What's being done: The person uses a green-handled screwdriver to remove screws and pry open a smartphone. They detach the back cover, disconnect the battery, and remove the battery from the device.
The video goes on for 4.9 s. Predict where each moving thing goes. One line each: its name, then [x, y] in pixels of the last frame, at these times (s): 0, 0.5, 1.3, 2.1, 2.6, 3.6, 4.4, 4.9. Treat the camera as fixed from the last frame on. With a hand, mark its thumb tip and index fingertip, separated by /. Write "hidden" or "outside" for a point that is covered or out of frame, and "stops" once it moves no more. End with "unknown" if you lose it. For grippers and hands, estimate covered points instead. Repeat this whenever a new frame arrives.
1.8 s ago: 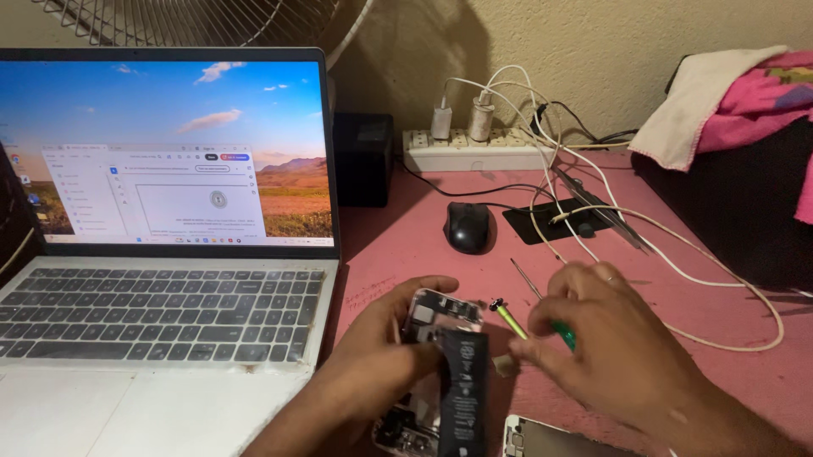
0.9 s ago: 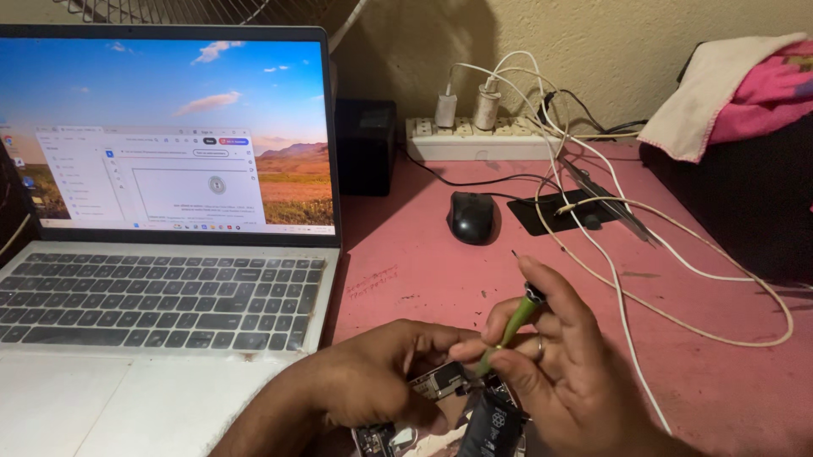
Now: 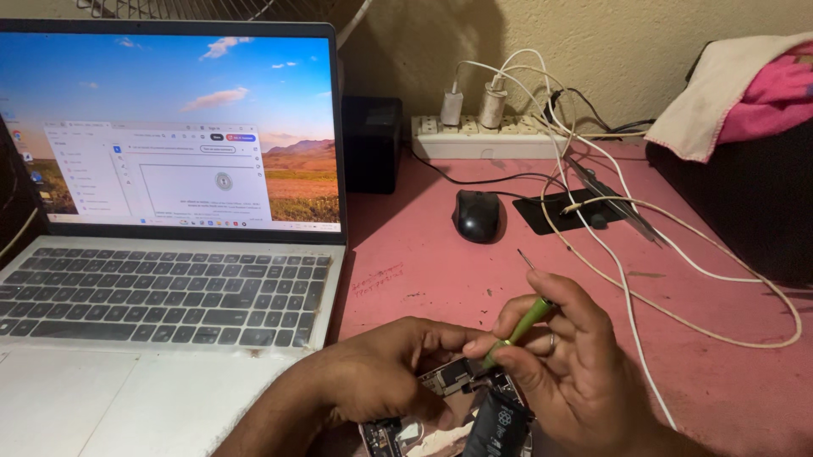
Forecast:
olive-green precision screwdriver: [521, 330] [510, 344] [487, 371] [507, 358] [515, 346] [515, 335] [488, 368] [489, 365]
opened rose-gold phone body: [442, 416] [436, 410] [463, 401] [461, 419] [459, 419] [474, 417] stops
left hand: [452, 428]/[499, 377] [445, 426]/[502, 369] [470, 392]/[500, 360] [466, 367]/[474, 352] [454, 390]/[473, 383] [454, 388]/[489, 385] [459, 389]/[470, 375] [466, 390]/[490, 378]
right hand: [505, 361]/[535, 278] [475, 392]/[473, 344] [530, 398]/[511, 359] [524, 376]/[493, 340] [542, 354]/[507, 307] [515, 350]/[508, 283] [502, 363]/[475, 342] [509, 382]/[478, 354]

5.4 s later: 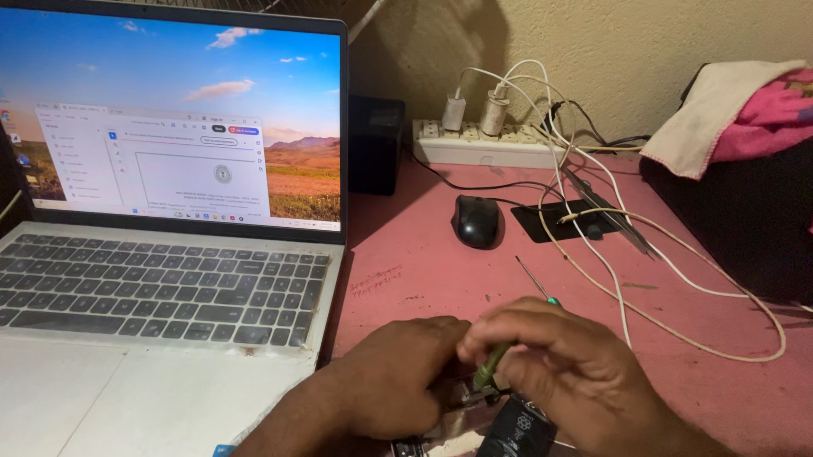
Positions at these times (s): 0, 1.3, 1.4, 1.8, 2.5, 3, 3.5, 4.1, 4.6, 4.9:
olive-green precision screwdriver: [490, 363] [522, 320] [526, 315] [540, 336] [550, 356] [530, 357] [511, 358] [550, 326] [575, 306] [588, 296]
opened rose-gold phone body: [460, 428] [486, 412] [484, 412] [452, 417] [456, 421] [457, 423] [457, 421] [465, 426] [458, 416] [460, 415]
black phone battery: [517, 433] [517, 433] [517, 433] [517, 433] [517, 433] [506, 439] [511, 437] [486, 385] [548, 289] [535, 285]
left hand: [454, 397]/[472, 363] [464, 391]/[456, 388] [470, 389]/[466, 385] [450, 352]/[453, 328] [451, 387]/[444, 342] [461, 386]/[460, 336] [464, 388]/[460, 330] [454, 376]/[471, 330] [427, 315]/[402, 310] [393, 450]/[393, 394]
right hand: [508, 381]/[485, 346] [528, 326]/[521, 265] [535, 316]/[532, 255] [519, 347]/[485, 302] [527, 379]/[486, 351] [527, 404]/[497, 384] [495, 383]/[472, 357] [524, 410]/[513, 390] [568, 299]/[567, 332] [550, 296]/[546, 296]

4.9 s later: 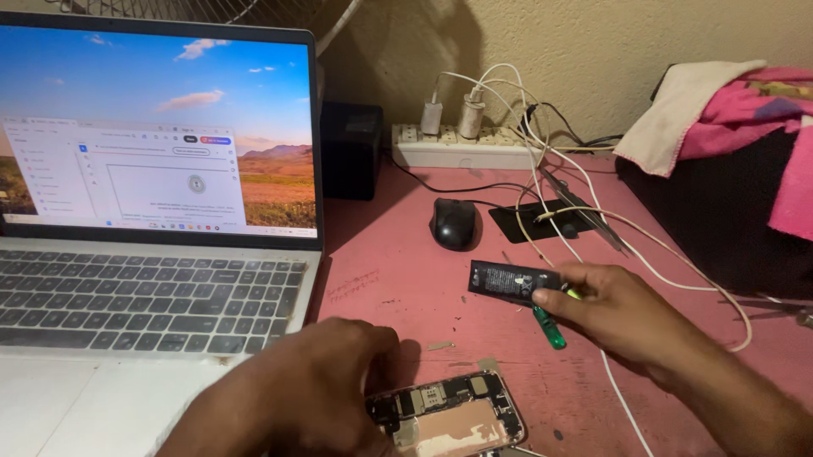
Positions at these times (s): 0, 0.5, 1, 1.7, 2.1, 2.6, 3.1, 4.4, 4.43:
olive-green precision screwdriver: [572, 293] [553, 359] hidden hidden hidden [555, 388] hidden hidden hidden
opened rose-gold phone body: [447, 416] [462, 377] [460, 340] [462, 302] [473, 336] [486, 359] [458, 366] [478, 375] [478, 374]
left hand: [380, 454]/[380, 397] [419, 381]/[420, 343] [402, 340]/[403, 327] [426, 287]/[409, 265] [464, 355]/[478, 323] [471, 385]/[497, 339] [433, 385]/[444, 341] [475, 452]/[477, 451] [475, 454]/[481, 452]
right hand: [535, 294]/[531, 294] [511, 396]/[495, 374] [519, 366]/[492, 331] [523, 316]/[513, 302] [510, 370]/[513, 395] [526, 420]/[518, 428] [540, 450]/[542, 439] [526, 454]/[513, 439] [524, 453]/[511, 438]

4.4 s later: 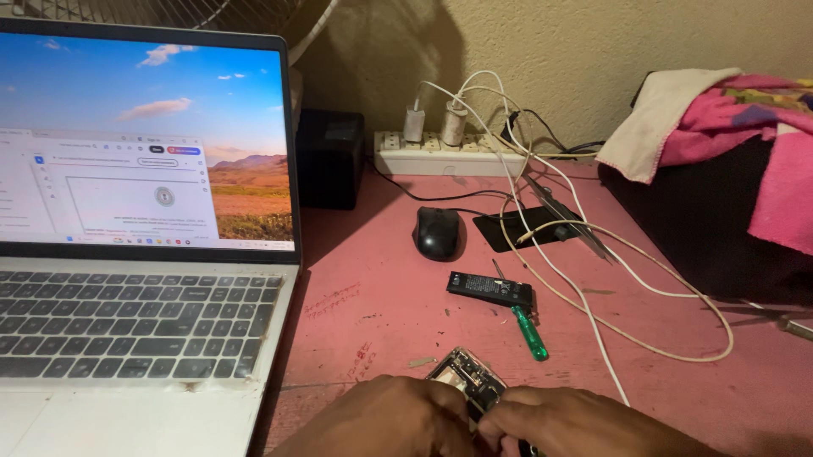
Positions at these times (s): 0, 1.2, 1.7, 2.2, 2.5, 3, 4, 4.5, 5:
olive-green precision screwdriver: hidden [590, 361] [604, 410] [613, 364] [610, 355] [604, 337] [541, 374] [574, 365] [564, 360]
opened rose-gold phone body: [466, 385] hidden hidden hidden hidden [490, 367] [490, 367] [490, 367] hidden
white phone screen panel with metal backing: hidden [529, 406] [520, 412] [507, 415] [501, 419] [494, 433] [495, 424] [501, 426] [488, 423]
left hand: outside [495, 396]/[513, 367] [486, 405]/[517, 381] [477, 408]/[501, 387] [478, 404]/[505, 391] [491, 431]/[502, 419] [495, 443]/[505, 385] [498, 431]/[492, 403] [483, 392]/[494, 385]
right hand: outside/[501, 448] [529, 398]/[528, 359] [521, 383]/[516, 359] [540, 355]/[540, 343] [533, 408]/[495, 374] [605, 344]/[600, 241] [519, 408]/[512, 349] [520, 392]/[518, 339] [522, 392]/[515, 344]

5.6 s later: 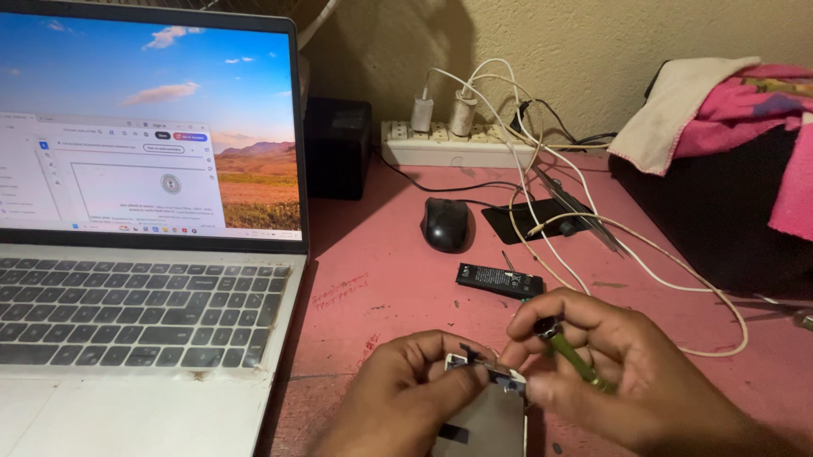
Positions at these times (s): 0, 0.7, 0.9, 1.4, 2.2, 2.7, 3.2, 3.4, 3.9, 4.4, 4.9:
olive-green precision screwdriver: [573, 357] [578, 347] [584, 351] [581, 388] [578, 364] [576, 353] [579, 350] [576, 351] [570, 356] [578, 354] [584, 318]
opened rose-gold phone body: [496, 360] [496, 360] [496, 360] [496, 360] [496, 360] [496, 360] [496, 360] [496, 360] [496, 360] [469, 403] [478, 328]
white phone screen panel with metal backing: [484, 413] [486, 409] [485, 410] [486, 409] [490, 403] [495, 406] [498, 418] [497, 422] [523, 431] [547, 442] [547, 442]
left hand: [480, 375]/[491, 370] [449, 353]/[483, 363] [459, 348]/[477, 376] [457, 340]/[490, 362] [467, 351]/[484, 342] [478, 373]/[493, 356] [503, 397]/[501, 379] [505, 398]/[503, 384] [443, 360]/[466, 317] [446, 445]/[427, 372] [479, 385]/[432, 253]
right hand: [535, 386]/[521, 337] [535, 360]/[535, 333] [531, 360]/[540, 334] [536, 390]/[548, 363] [549, 422]/[538, 393] [539, 371]/[532, 348] [537, 374]/[532, 368] [540, 376]/[535, 373] [564, 400]/[557, 408] [541, 384]/[549, 386] [536, 330]/[530, 324]

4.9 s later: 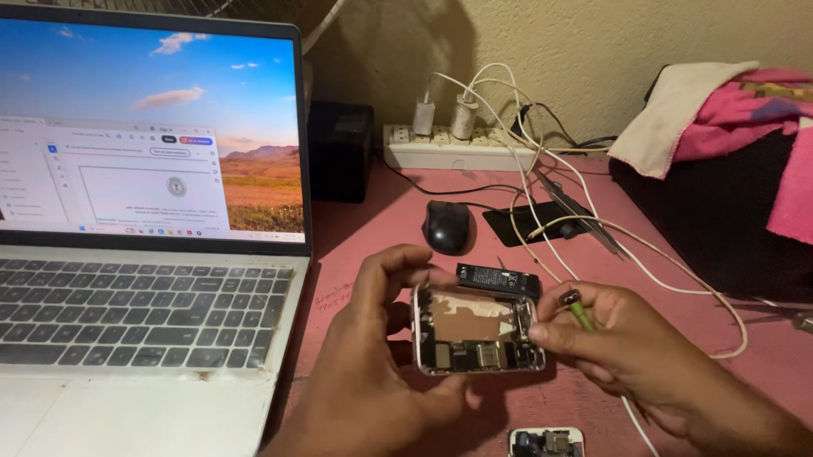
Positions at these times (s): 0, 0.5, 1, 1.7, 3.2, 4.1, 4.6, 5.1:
olive-green precision screwdriver: [584, 320] [553, 343] [602, 338] [625, 364] [549, 360] [531, 363] [519, 380] [517, 376]
opened rose-gold phone body: [479, 330] [504, 386] [487, 329] [518, 367] [465, 439] [467, 446] [468, 446] [417, 447]
left hand: [480, 387]/[433, 255] [518, 442]/[506, 323] [419, 308]/[431, 250] [412, 315]/[446, 264] [440, 448]/[467, 393] [461, 455]/[499, 363] outside/[477, 370] [430, 330]/[454, 322]
right hand: [537, 332]/[531, 326] [513, 369]/[497, 340] [571, 383]/[566, 373] [594, 442]/[600, 397] [540, 359]/[567, 284] [525, 364]/[530, 303] [521, 412]/[510, 354] [508, 388]/[493, 342]

